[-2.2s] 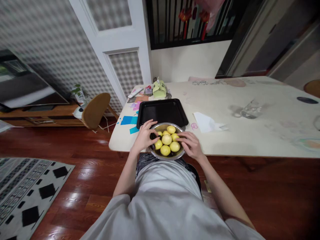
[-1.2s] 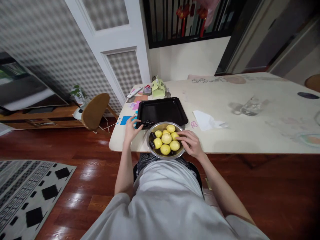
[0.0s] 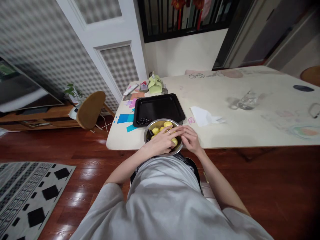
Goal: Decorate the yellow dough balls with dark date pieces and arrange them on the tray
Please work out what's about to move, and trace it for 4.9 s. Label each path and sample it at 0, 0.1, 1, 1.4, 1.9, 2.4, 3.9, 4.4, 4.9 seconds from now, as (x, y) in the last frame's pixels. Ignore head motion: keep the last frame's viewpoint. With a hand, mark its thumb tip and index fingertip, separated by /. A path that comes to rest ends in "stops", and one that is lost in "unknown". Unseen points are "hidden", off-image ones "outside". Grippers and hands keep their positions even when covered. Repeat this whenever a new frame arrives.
steel bowl: (163, 137) (163, 137) (163, 137) (163, 137) (163, 137) (163, 137) (166, 138) (172, 115) (171, 103)
yellow dough ball: (174, 141) (174, 141) (174, 141) (174, 141) (174, 141) (174, 141) (173, 142) (177, 121) (174, 106)
yellow dough ball: (164, 136) (164, 136) (164, 136) (164, 136) (164, 136) (164, 136) (166, 136) (171, 113) (169, 103)
yellow dough ball: (155, 140) (155, 140) (155, 140) (155, 140) (155, 140) (155, 140) (156, 141) (162, 118) (164, 108)
yellow dough ball: (163, 129) (163, 129) (163, 129) (163, 129) (163, 129) (163, 129) (164, 129) (171, 108) (171, 98)
yellow dough ball: (163, 146) (163, 146) (163, 146) (163, 146) (163, 146) (163, 146) (166, 146) (171, 123) (172, 110)
yellow dough ball: (172, 133) (172, 133) (172, 133) (172, 133) (172, 133) (172, 133) (174, 133) (182, 111) (178, 98)
yellow dough ball: (168, 125) (168, 125) (168, 125) (168, 125) (168, 125) (168, 125) (170, 125) (178, 104) (174, 93)
small yellow dough ball: (155, 131) (155, 131) (155, 131) (155, 131) (155, 131) (155, 131) (157, 131) (164, 110) (165, 102)
dark date piece: hidden (178, 139) (143, 120) hidden hidden hidden hidden hidden hidden
dark date piece: (149, 134) (149, 134) (149, 134) (150, 132) (137, 117) hidden hidden hidden hidden
left hand: (171, 148)/(171, 149) (171, 149)/(171, 149) (141, 121)/(141, 119) (149, 134)/(152, 132) (138, 118)/(138, 118) (148, 134)/(149, 129) (142, 118)/(143, 113) (151, 119)/(152, 119) (151, 119)/(153, 120)
right hand: (181, 136)/(175, 136) (181, 136)/(174, 136) (181, 137)/(174, 136) (181, 136)/(174, 136) (181, 136)/(174, 136) (181, 136)/(175, 136) (178, 130)/(178, 134) (186, 106)/(186, 113) (182, 94)/(183, 95)

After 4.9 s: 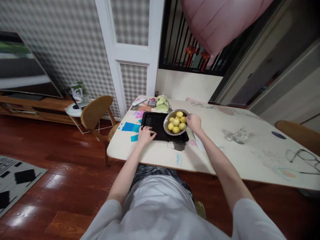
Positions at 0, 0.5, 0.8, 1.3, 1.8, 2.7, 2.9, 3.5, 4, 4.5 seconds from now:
steel bowl: (177, 123) (178, 121) (178, 119) (182, 116) (191, 123) (170, 156) stops
yellow dough ball: (182, 126) (183, 124) (183, 123) (180, 124) (180, 135) (180, 135) (180, 135) (177, 133) (176, 130) (176, 148)
yellow dough ball: (177, 122) (171, 125) (155, 125) stops
yellow dough ball: (171, 126) (172, 125) (172, 124) (163, 129) stops
yellow dough ball: (177, 118) (172, 119) (168, 119) (160, 123) stops
yellow dough ball: (183, 119) (183, 117) (180, 118) (175, 120) (176, 122) stops
yellow dough ball: (179, 114) (178, 117) (175, 118) (170, 122) stops
small yellow dough ball: (171, 120) (158, 119) stops
left hand: (155, 133)/(156, 135) (155, 133)/(156, 135) (155, 134)/(155, 135) (155, 133)/(156, 134) (155, 133)/(155, 134) (159, 133)/(162, 130) (159, 131)/(163, 128) (166, 135)/(172, 134) (168, 133)/(169, 126) (172, 152)/(171, 145)
right hand: (188, 118)/(188, 118) (188, 114)/(188, 115) (187, 111)/(188, 112) (190, 110)/(190, 111) (205, 117)/(206, 119) (181, 146)/(180, 148) (184, 145)/(182, 143) (182, 155)/(175, 152) stops

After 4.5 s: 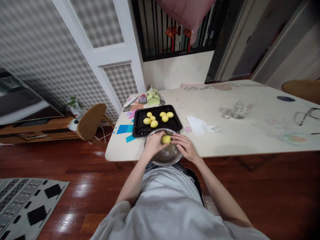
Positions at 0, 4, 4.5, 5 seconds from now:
left hand: (168, 144)/(166, 138) (140, 209)/(142, 202) unknown

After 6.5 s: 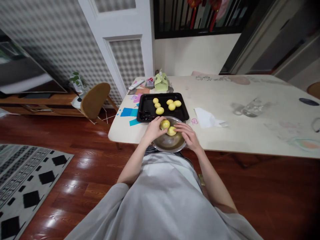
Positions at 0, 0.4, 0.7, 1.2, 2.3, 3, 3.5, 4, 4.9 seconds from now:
yellow dough ball: (166, 124) (165, 124) (166, 124) (163, 129) (164, 140) stops
yellow dough ball: (159, 111) (159, 111) (159, 111) (159, 111) (159, 111) (160, 111) (160, 111) (160, 109) (168, 126)
left hand: (166, 129)/(167, 122) (167, 128)/(167, 122) (167, 128)/(169, 121) (164, 133)/(164, 128) (167, 129)/(170, 127) (166, 124)/(168, 121) (159, 115)/(163, 110) (160, 115)/(163, 107) (169, 129)/(168, 125)

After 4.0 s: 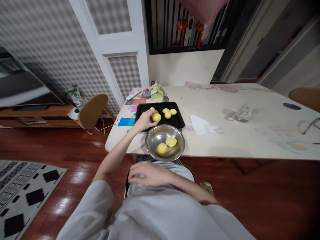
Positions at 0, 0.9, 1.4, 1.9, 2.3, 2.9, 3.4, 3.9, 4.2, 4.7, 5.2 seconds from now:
yellow dough ball: (157, 117) (165, 134) (163, 136) (159, 139) stops
yellow dough ball: (153, 114) (153, 114) (153, 114) (153, 114) (153, 114) (154, 114) (162, 128) (166, 135) stops
left hand: (157, 123)/(159, 115) (166, 137)/(164, 133) (163, 138)/(165, 135) (159, 140)/(161, 136) (155, 126)/(158, 123) (152, 117)/(157, 114) (161, 131)/(166, 125) (164, 138)/(169, 133) (163, 140)/(167, 134) (163, 140)/(167, 136) (164, 140)/(167, 138)
right hand: (129, 182)/(130, 184) (174, 142)/(167, 137) (178, 140)/(170, 137) (177, 142)/(169, 139) (177, 142)/(169, 139) (177, 142)/(169, 139) (177, 142)/(169, 139) (177, 142)/(169, 139) (178, 141)/(169, 139) (176, 128)/(171, 125) (167, 118)/(165, 114)

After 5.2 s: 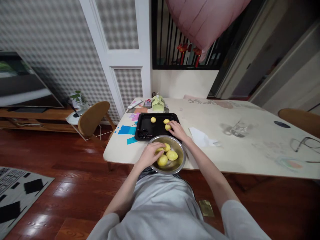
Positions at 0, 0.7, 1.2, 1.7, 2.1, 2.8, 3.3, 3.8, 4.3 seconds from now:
yellow dough ball: (168, 127) (173, 133) (172, 160) (169, 163) stops
yellow dough ball: (173, 123) (173, 123) (173, 123) (173, 123) (173, 123) (172, 123) (170, 139) (163, 144) (164, 142)
left hand: (164, 151)/(167, 148) (166, 159)/(169, 154) (161, 164)/(168, 158) (153, 157)/(162, 155) (159, 156)/(166, 156) (164, 158)/(168, 156) (163, 156)/(166, 154) (160, 154)/(162, 153) (160, 154)/(164, 150)
right hand: (167, 129)/(165, 125) (171, 138)/(171, 130) (170, 165)/(168, 156) (170, 163)/(167, 160) (175, 146)/(172, 146) (171, 126)/(169, 121) (169, 142)/(166, 134) (162, 148)/(161, 142) (163, 147)/(162, 140)

